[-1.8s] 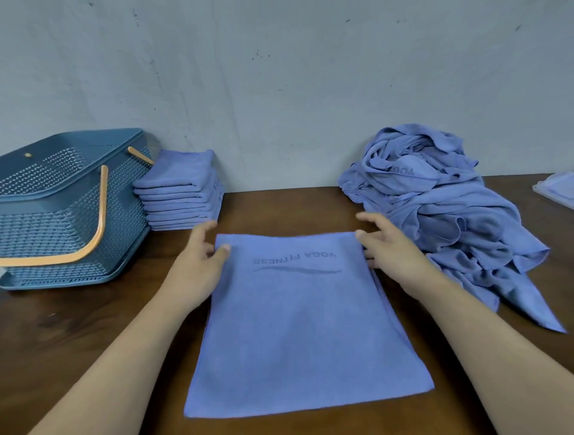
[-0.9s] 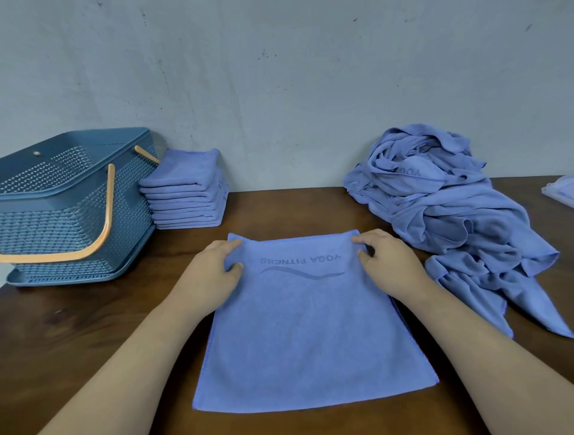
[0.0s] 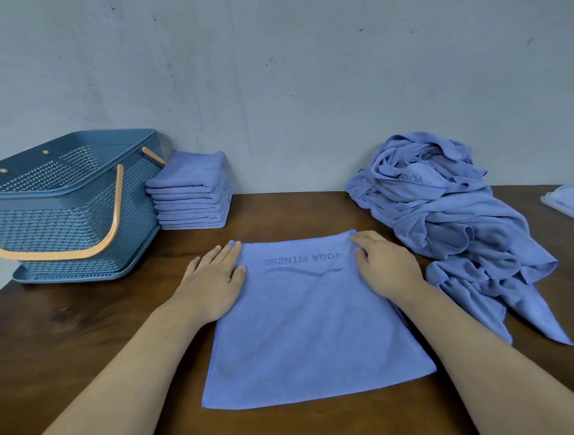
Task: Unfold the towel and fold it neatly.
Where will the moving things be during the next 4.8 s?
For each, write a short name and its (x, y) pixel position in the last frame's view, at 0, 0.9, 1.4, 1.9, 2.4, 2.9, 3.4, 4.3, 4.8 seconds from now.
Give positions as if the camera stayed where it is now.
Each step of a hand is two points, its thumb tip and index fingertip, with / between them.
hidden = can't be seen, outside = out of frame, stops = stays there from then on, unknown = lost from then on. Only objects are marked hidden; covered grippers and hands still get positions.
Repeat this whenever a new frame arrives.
left hand: (240, 263)/(238, 238) (293, 237)/(307, 230) (263, 256)/(271, 259) (214, 269)/(224, 246) (229, 264)/(226, 240) (249, 268)/(252, 255) (246, 263)/(243, 240) (300, 321)/(279, 268) (297, 375)/(282, 303)
right hand: (362, 247)/(353, 236) (363, 248)/(352, 227) (379, 245)/(370, 243) (377, 278)/(382, 283) (384, 271)/(392, 281) (294, 289)/(283, 264) (341, 259)/(341, 235) (348, 348)/(353, 292) (333, 330)/(330, 282)

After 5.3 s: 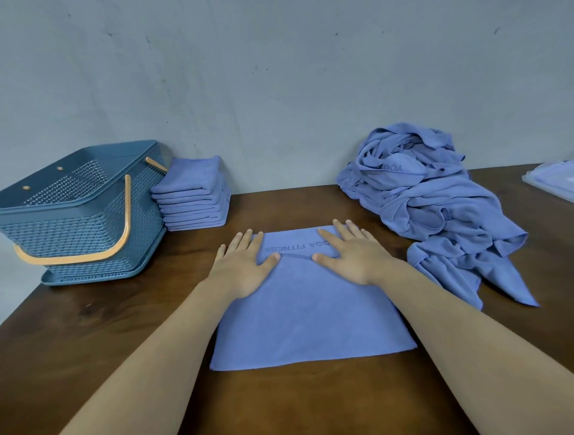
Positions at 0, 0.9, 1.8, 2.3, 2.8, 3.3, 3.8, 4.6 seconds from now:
blue yoga fitness towel: (305, 296) (303, 293) (303, 297) (304, 296) (304, 297) (304, 284) (303, 257) (300, 258)
left hand: (277, 252)/(260, 230) (312, 353)/(315, 306) (323, 359)/(312, 364) (343, 355)/(331, 344) (225, 361)/(234, 349) (222, 317)/(224, 314) (231, 232)/(229, 234) (237, 250)/(242, 237)
right hand: (314, 254)/(320, 227) (334, 344)/(323, 295) (340, 369)/(334, 361) (344, 348)/(337, 345) (401, 329)/(387, 322) (396, 290)/(388, 294) (359, 224)/(359, 218) (357, 236)/(351, 222)

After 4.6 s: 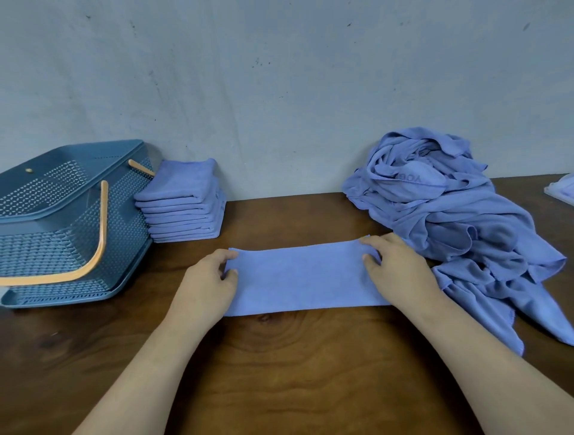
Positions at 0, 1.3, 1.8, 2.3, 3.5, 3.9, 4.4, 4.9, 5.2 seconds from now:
blue yoga fitness towel: (303, 278) (300, 278) (300, 281) (308, 286) (317, 291) (318, 288) (314, 288) (291, 294) (274, 293)
left hand: (231, 269)/(237, 253) (292, 289)/(289, 258) (276, 309)/(255, 255) (280, 286)/(270, 253) (326, 311)/(321, 265) (327, 311)/(320, 265) (321, 311)/(311, 264) (236, 301)/(231, 265) (216, 287)/(220, 268)
right hand: (369, 254)/(361, 238) (298, 298)/(302, 253) (334, 284)/(338, 244) (340, 291)/(342, 250) (361, 256)/(362, 257) (364, 270)/(350, 250) (350, 296)/(352, 244) (346, 279)/(346, 239) (283, 261)/(278, 218)

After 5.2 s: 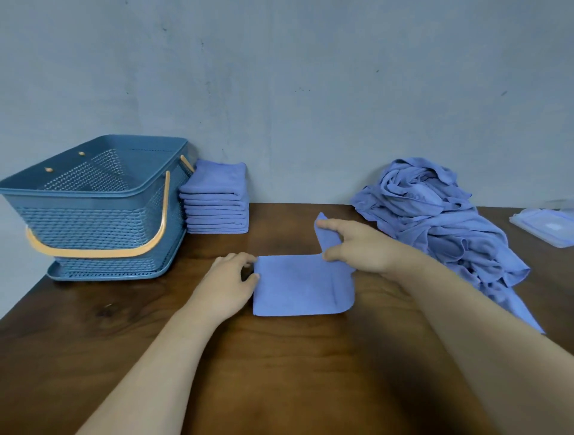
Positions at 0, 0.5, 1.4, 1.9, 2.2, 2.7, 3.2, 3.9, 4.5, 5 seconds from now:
blue yoga fitness towel: (309, 281) (285, 287) (286, 284) (292, 284) (287, 278) (284, 283) (288, 272) (299, 270) (296, 273) (284, 258)
left hand: (256, 273)/(257, 258) (254, 272)/(253, 255) (245, 269)/(251, 255) (281, 264)/(288, 248) (289, 276)/(278, 250) (250, 255)/(236, 244) (269, 252)/(258, 258) (275, 233)/(280, 232) (257, 237)/(271, 244) (252, 229)/(262, 232)
right hand: (324, 253)/(317, 219) (277, 284)/(274, 244) (294, 277)/(289, 263) (273, 308)/(271, 261) (283, 307)/(277, 257) (302, 266)/(311, 265) (303, 256)/(309, 239) (318, 239)/(305, 239) (321, 237)/(317, 258) (298, 260)/(301, 226)

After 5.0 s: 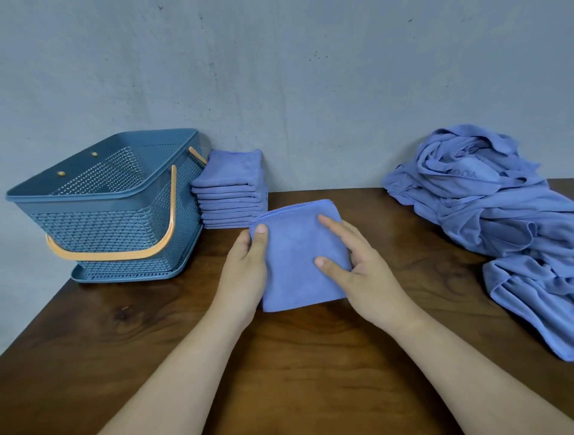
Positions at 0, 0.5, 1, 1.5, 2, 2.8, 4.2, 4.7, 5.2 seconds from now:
blue yoga fitness towel: (300, 257) (249, 156) (225, 158) (230, 160) stops
blue yoga fitness towel: hidden hidden hidden hidden hidden (459, 167) (386, 320) (386, 316) (380, 320)
left hand: (264, 224)/(276, 227) (218, 197)/(200, 176) (222, 213)/(219, 203) (253, 230)/(249, 217) (348, 267)/(349, 246) (329, 231)/(330, 223) (362, 252)/(366, 268) (346, 232)/(324, 223) (353, 263)/(366, 257)
right hand: (318, 257)/(319, 218) (272, 165)/(280, 120) (239, 163)/(246, 150) (270, 166)/(276, 155) (417, 214)/(416, 198) (384, 228)/(376, 212) (406, 258)/(412, 249) (400, 247)/(387, 228) (398, 256)/(393, 244)

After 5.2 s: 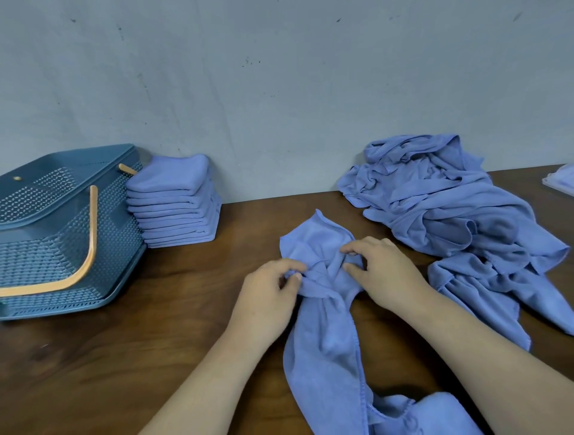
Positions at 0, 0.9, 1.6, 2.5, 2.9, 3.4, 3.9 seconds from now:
blue yoga fitness towel: (325, 334) (322, 315) (324, 317) (312, 287) (316, 301) (307, 289) (306, 293)
left hand: (294, 275)/(306, 268) (256, 259)/(244, 242) (294, 306)/(306, 304) (256, 284)/(261, 275) (301, 289)/(314, 279) (264, 283)/(281, 254) (249, 292)/(263, 304)
right hand: (344, 263)/(340, 250) (347, 265)/(341, 245) (358, 316)/(340, 309) (355, 248)/(350, 251) (348, 268)/(360, 267) (359, 293)/(368, 287) (333, 279)/(355, 286)

